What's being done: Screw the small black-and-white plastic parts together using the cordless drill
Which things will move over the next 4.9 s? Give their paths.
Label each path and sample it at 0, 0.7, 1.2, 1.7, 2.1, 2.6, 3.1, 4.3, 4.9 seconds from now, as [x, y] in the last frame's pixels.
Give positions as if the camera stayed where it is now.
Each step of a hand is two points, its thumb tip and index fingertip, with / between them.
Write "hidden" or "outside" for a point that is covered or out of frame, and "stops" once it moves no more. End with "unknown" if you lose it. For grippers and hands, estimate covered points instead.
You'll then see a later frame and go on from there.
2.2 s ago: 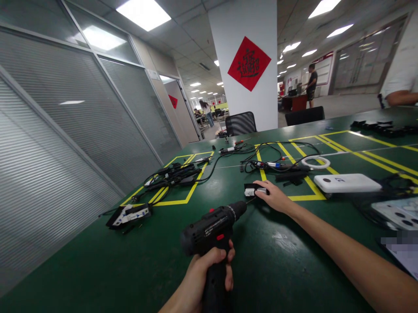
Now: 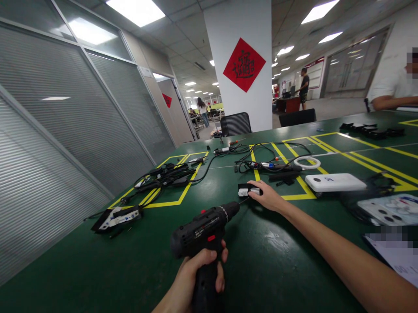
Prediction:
black cordless drill: [202, 235] [202, 234] [202, 234] [202, 234] [201, 236] [198, 239] [234, 282] [272, 302] [272, 302]
left hand: [215, 249]/[225, 245] [216, 249]/[225, 246] [216, 249]/[224, 247] [216, 249]/[227, 245] [215, 250]/[226, 245] [209, 260]/[219, 248] [218, 296]/[225, 268] unknown
right hand: [251, 193]/[248, 184] [251, 193]/[248, 183] [251, 193]/[248, 183] [251, 193]/[248, 184] [252, 193]/[248, 183] [252, 193]/[248, 182] [256, 187]/[248, 182] stops

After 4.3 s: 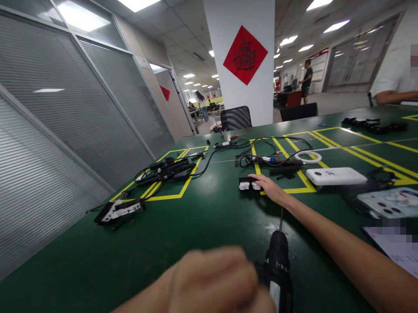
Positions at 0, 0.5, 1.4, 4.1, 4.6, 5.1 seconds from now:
black-and-white plastic assembly: [250, 185] [253, 184] [251, 185] hidden [122, 246] [119, 249]
right hand: [258, 181]/[250, 176] [259, 179]/[249, 176] [260, 166]/[254, 171] [279, 166]/[273, 179] [276, 171]/[270, 178] [254, 187]/[243, 179]

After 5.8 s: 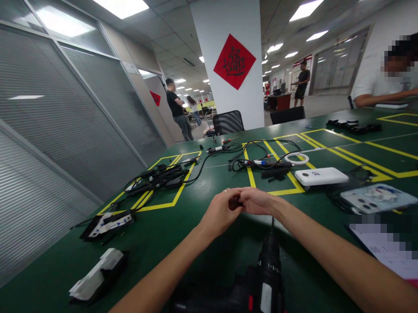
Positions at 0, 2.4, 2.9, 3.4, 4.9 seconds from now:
black-and-white plastic assembly: [100, 276] hidden hidden hidden [242, 191]
right hand: [240, 204]/[227, 195] [268, 179]/[262, 179] [269, 179]/[262, 179] [267, 179]/[262, 179] [247, 194]/[243, 183]

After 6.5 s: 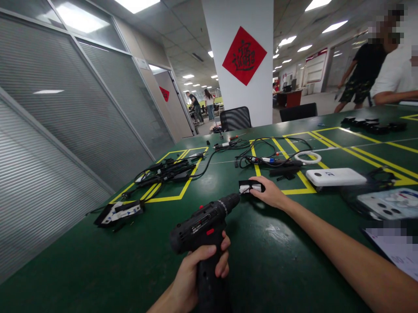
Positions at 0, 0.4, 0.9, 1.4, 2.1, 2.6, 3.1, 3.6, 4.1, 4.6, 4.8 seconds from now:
left hand: [215, 247]/[226, 238] [226, 245]/[232, 238] [226, 244]/[232, 235] [227, 245]/[232, 238] [227, 246]/[231, 239] [227, 246]/[231, 239] [226, 249]/[232, 241] [226, 248]/[232, 240] stops

